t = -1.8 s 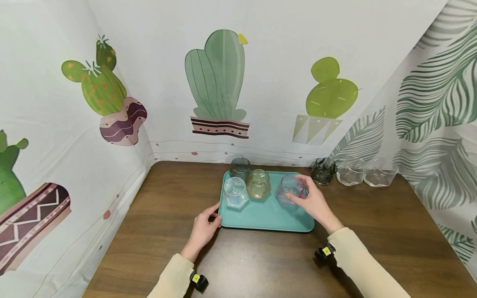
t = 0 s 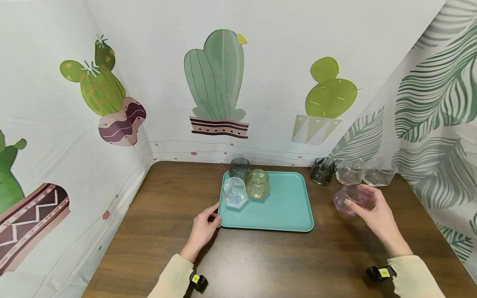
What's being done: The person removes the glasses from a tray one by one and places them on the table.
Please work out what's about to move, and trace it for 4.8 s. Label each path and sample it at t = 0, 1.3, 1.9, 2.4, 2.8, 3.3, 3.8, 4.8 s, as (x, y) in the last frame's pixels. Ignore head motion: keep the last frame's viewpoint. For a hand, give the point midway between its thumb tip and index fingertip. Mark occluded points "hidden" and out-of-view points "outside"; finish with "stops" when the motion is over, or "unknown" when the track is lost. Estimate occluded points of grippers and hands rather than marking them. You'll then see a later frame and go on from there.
pink faceted glass: (353, 200) (395, 199) stops
right hand: (356, 195) (402, 195) (406, 194) (406, 193) (413, 195) (412, 198) (380, 197) (306, 186)

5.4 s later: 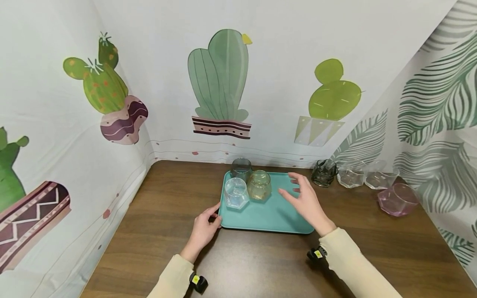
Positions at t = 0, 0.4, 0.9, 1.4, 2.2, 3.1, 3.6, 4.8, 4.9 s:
amber faceted glass: (259, 185) (259, 185) (259, 185) (261, 186) (274, 191) (296, 193) (314, 196) (361, 196) (362, 196)
right hand: (285, 182) (273, 180) (263, 179) (261, 181) (275, 185) (301, 190) (318, 193) (367, 194) (368, 194)

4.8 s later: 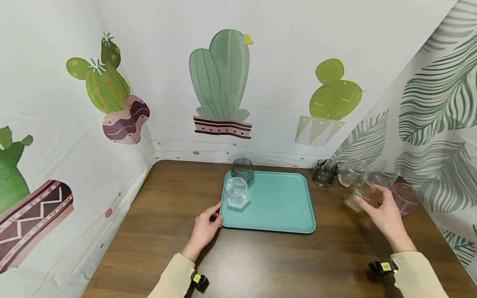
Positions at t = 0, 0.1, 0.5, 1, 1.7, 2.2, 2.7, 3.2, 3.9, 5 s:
right hand: (368, 193) (369, 194) (373, 193) (374, 193) (373, 191) (375, 191) (380, 195) (367, 196) (322, 196) (268, 195)

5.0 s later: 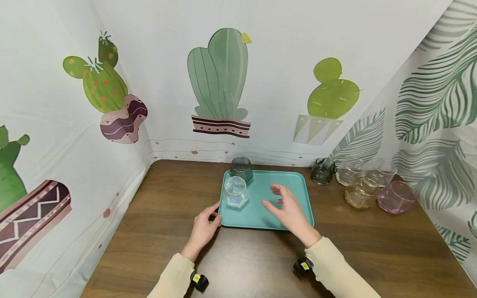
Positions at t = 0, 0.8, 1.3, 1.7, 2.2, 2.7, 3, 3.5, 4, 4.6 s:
clear iridescent faceted glass: (236, 192) (236, 192) (236, 192) (234, 192) (239, 196) (250, 199) (258, 200) (271, 200) (287, 198) (310, 194)
right hand: (267, 194) (242, 191) (237, 188) (234, 189) (239, 193) (250, 196) (258, 197) (271, 196) (289, 193) (314, 191)

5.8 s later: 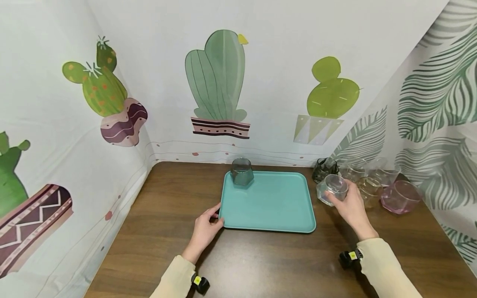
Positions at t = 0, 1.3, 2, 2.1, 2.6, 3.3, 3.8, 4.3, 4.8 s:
right hand: (338, 186) (329, 179) (285, 176) (282, 176) (265, 173) (249, 168) (243, 167) (242, 168) (248, 173)

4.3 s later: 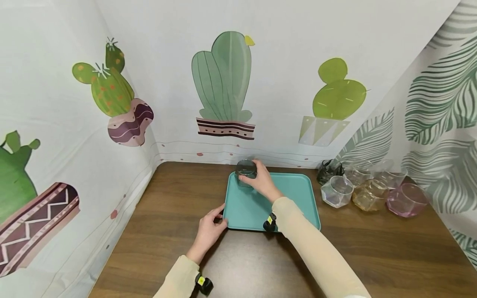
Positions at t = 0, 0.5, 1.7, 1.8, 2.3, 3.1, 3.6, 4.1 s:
smoky gray faceted glass: (246, 174) (252, 179) (282, 195) (285, 196) (303, 206) (339, 217) (348, 218) (348, 220)
right hand: (247, 169) (253, 174) (284, 190) (287, 192) (306, 202) (346, 212) (354, 216) (355, 217)

